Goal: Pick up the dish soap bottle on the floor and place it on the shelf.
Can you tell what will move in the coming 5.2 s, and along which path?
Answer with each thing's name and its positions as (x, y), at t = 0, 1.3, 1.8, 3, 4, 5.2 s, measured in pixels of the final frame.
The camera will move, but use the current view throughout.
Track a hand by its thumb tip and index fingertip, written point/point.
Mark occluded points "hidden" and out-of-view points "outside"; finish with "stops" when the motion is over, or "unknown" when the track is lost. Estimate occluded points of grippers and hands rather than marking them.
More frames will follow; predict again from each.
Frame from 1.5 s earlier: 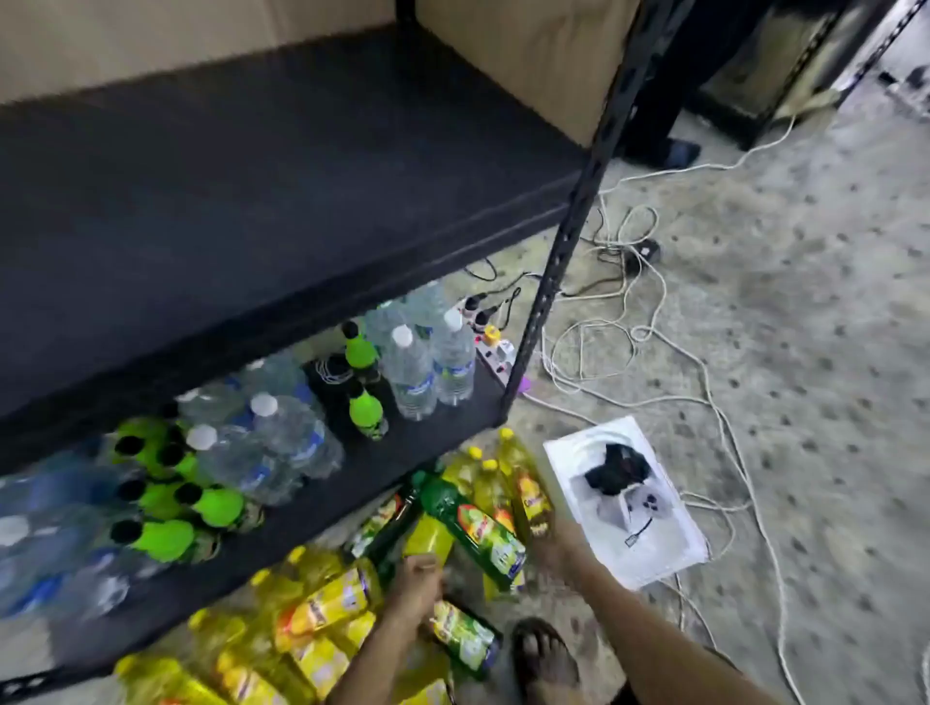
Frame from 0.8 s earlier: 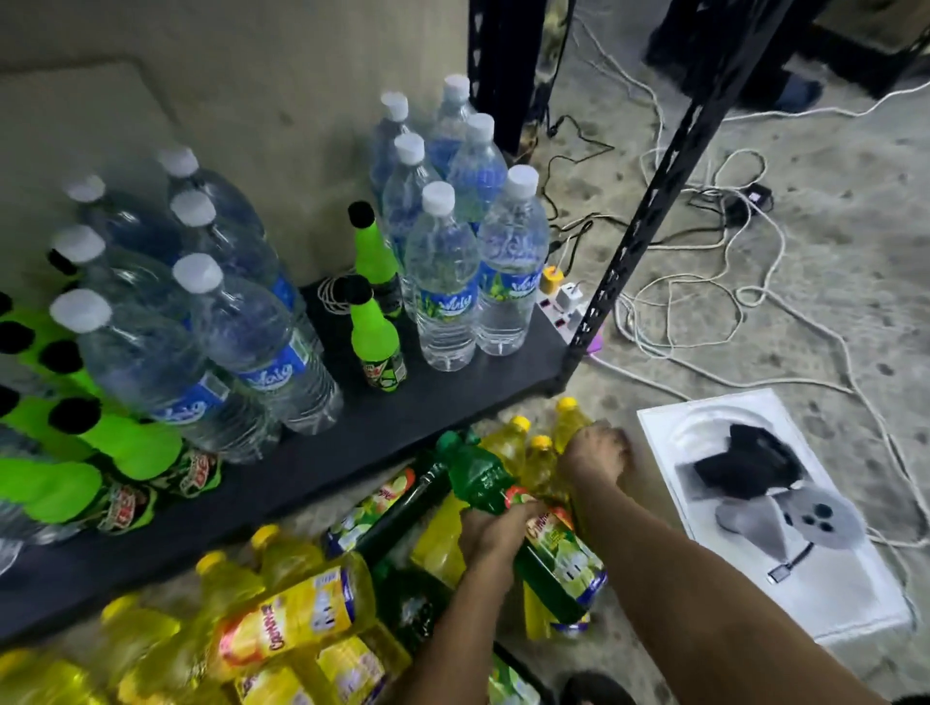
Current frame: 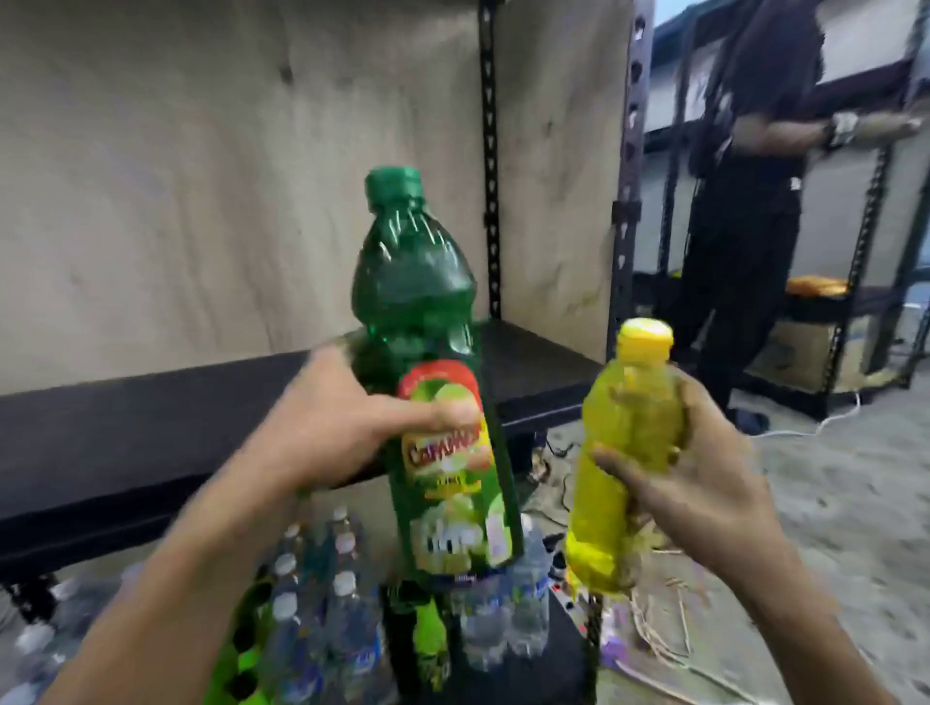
green dish soap bottle: (433, 385) (418, 275) stops
yellow dish soap bottle: (622, 458) (489, 263) stops
yellow dish soap bottle: hidden hidden outside (468, 656) (414, 278) hidden
yellow dish soap bottle: hidden hidden outside (654, 513) (521, 273) hidden
left hand: (479, 444)/(446, 364) (418, 307)/(376, 270) outside outside/(465, 697) (446, 326)/(408, 302) outside
right hand: (588, 461)/(625, 379) (506, 337)/(523, 303) outside (616, 537)/(647, 493) (492, 268)/(536, 250) outside

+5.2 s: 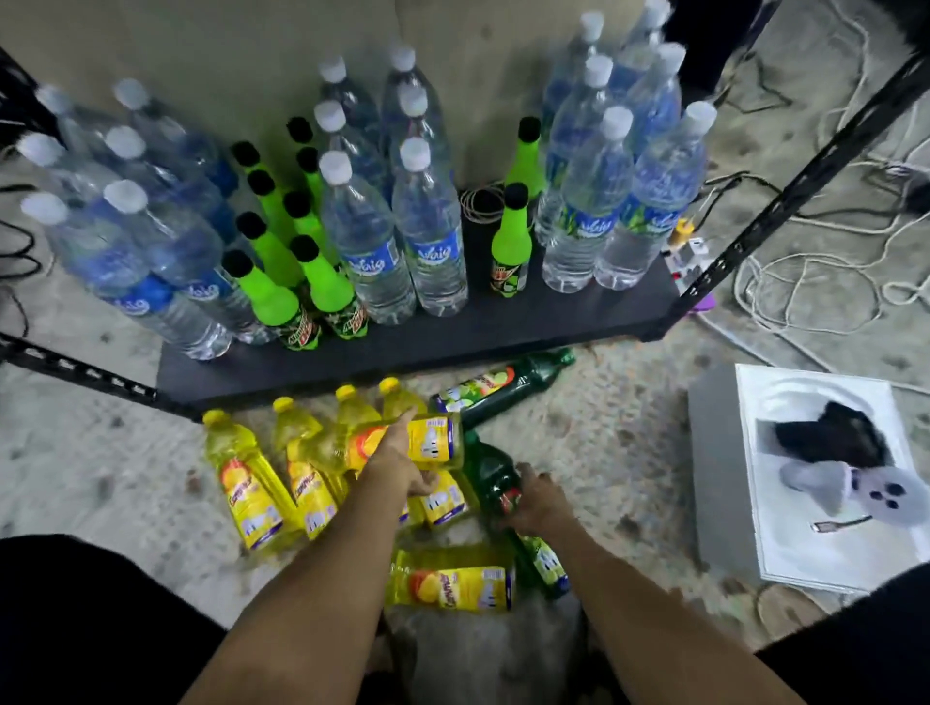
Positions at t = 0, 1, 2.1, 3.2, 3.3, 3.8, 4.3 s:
yellow dish soap bottle: (427, 472) hidden hidden hidden (425, 447) (453, 448) (447, 338)
green dish soap bottle: (498, 385) hidden hidden hidden (505, 404) (576, 429) (677, 255)

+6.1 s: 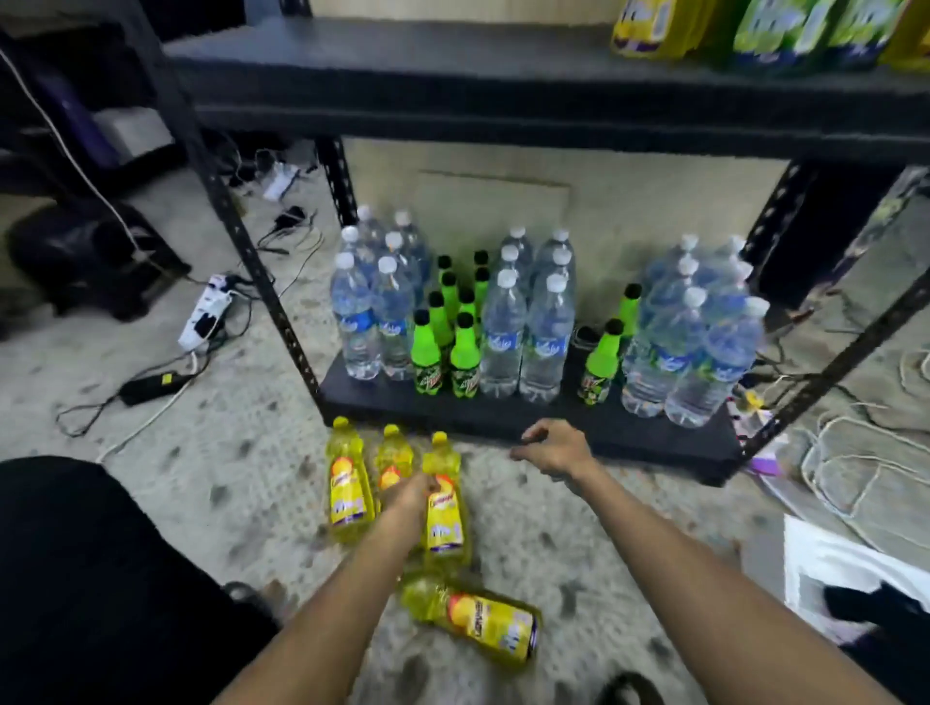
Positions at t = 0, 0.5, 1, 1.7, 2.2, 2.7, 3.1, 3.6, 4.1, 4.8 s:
yellow dish soap bottle: (472, 616) (468, 616) (464, 616) outside outside outside outside stops
yellow dish soap bottle: (443, 501) (443, 499) (469, 491) outside outside outside outside stops
yellow dish soap bottle: (347, 481) (347, 481) (347, 481) (347, 481) (347, 481) (347, 481) (347, 481) (341, 476) (347, 479) (357, 397)
yellow dish soap bottle: (394, 468) (394, 468) (394, 468) (394, 468) (394, 468) (394, 468) (394, 468) (380, 480) (396, 491) (473, 360)
right hand: (504, 455)/(524, 450) (416, 482)/(457, 464) (450, 493)/(464, 480) outside outside outside (589, 301)/(611, 284) (379, 481)/(404, 470) (373, 478)/(395, 475) (451, 360)/(478, 322)

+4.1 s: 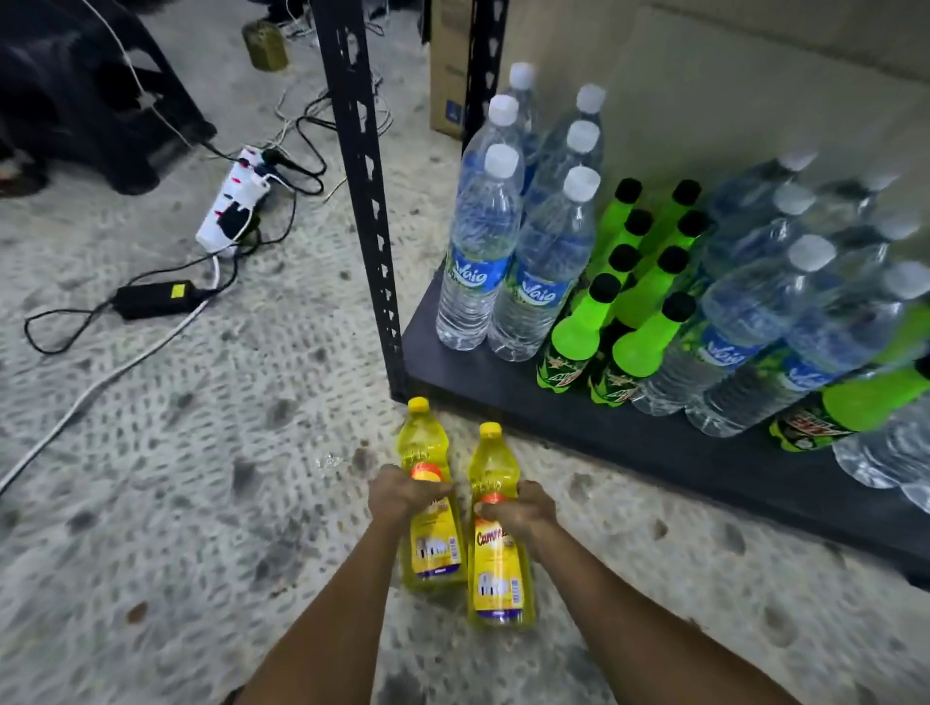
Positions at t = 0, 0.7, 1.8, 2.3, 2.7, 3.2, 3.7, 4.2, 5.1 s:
yellow dish soap bottle: (429, 494) (575, 483) hidden outside hidden hidden hidden hidden hidden
yellow dish soap bottle: (497, 526) outside hidden hidden hidden hidden hidden hidden hidden
left hand: (454, 484)/(422, 488) (673, 600)/(630, 461) unknown
right hand: (469, 506)/(494, 498) outside unknown

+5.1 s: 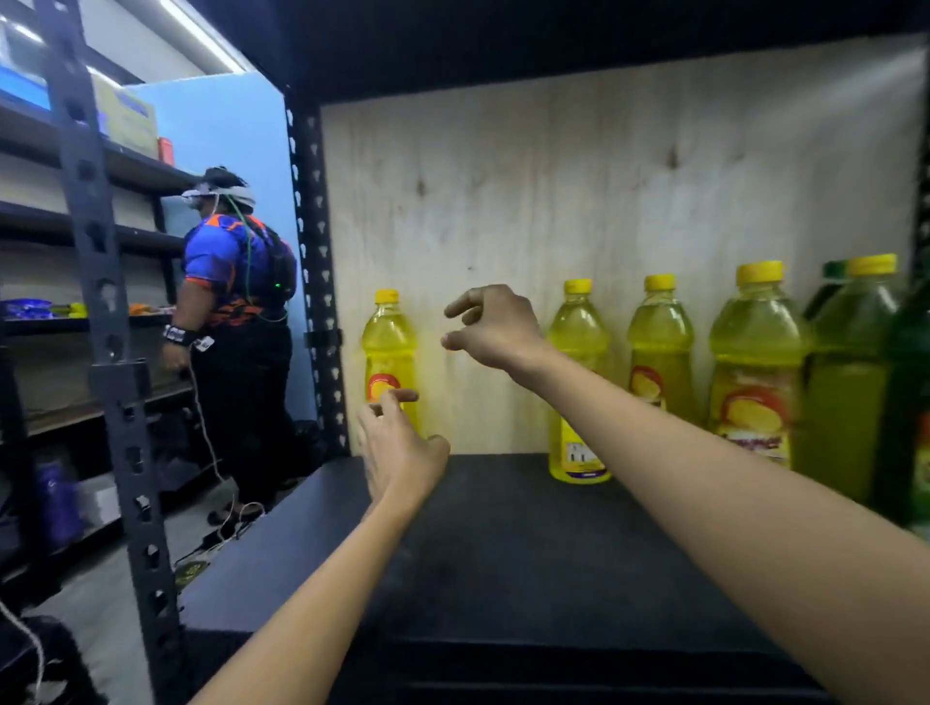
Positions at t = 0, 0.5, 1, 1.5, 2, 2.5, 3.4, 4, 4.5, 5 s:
yellow dish soap bottle: (756, 385) (756, 385) (626, 384) (357, 402) (352, 403) (362, 411) stops
yellow dish soap bottle: (580, 384) (580, 384) (580, 384) (580, 384) (580, 384) (580, 384) (482, 398) (293, 443) (292, 437) (302, 437)
left hand: (430, 440)/(410, 399) (825, 507)/(710, 440) (679, 471)/(593, 421) (399, 469)/(356, 445) (387, 482)/(313, 430) (596, 449)/(539, 416) (534, 466)/(433, 413) (363, 512)/(286, 463) (328, 532)/(207, 435) (623, 458)/(592, 418)
right hand: (443, 344)/(447, 316) (729, 325)/(786, 259) (582, 323)/(621, 284) (313, 352)/(359, 325) (338, 360)/(377, 320) (573, 317)/(621, 278) (432, 326)/(489, 305) (211, 370)/(289, 362) (278, 384)/(359, 336) (636, 331)/(681, 277)

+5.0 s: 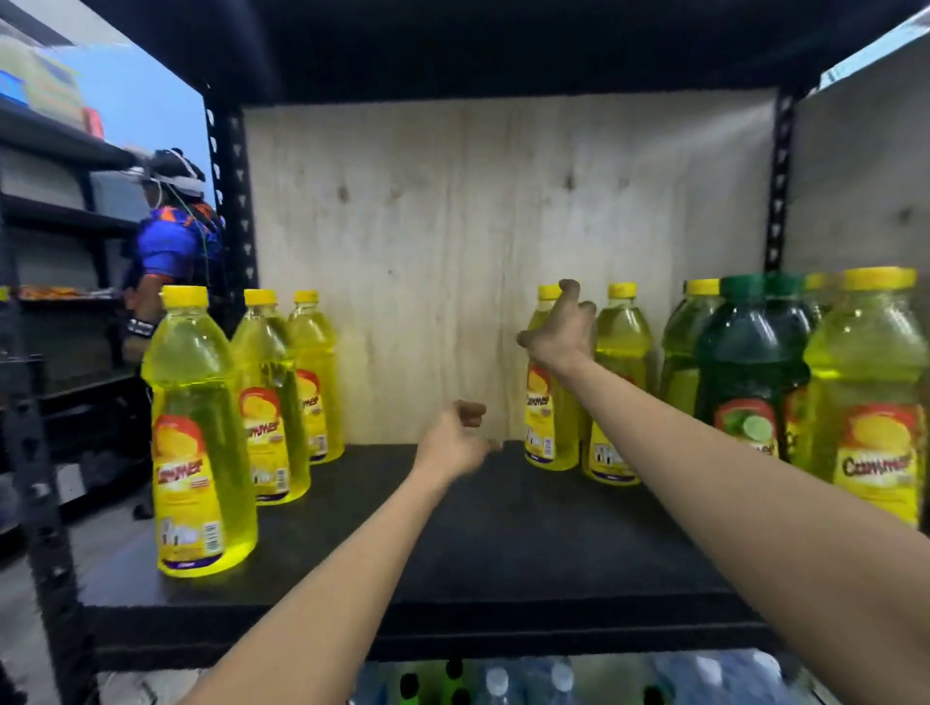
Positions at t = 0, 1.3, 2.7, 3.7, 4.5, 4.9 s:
yellow dish soap bottle: (869, 407) hidden (873, 423) (410, 387) (383, 398) (383, 402)
yellow dish soap bottle: (551, 381) (410, 375) (420, 386) stops
left hand: (502, 446)/(484, 411) (445, 428)/(390, 406) outside/(820, 427) (447, 449)/(396, 396) (416, 458)/(357, 405) (585, 432)/(558, 388)
right hand: (521, 336)/(561, 290) (393, 347)/(405, 308) (845, 339)/(894, 301) (362, 318)/(406, 307) (346, 337)/(391, 326) (598, 304)/(625, 257)

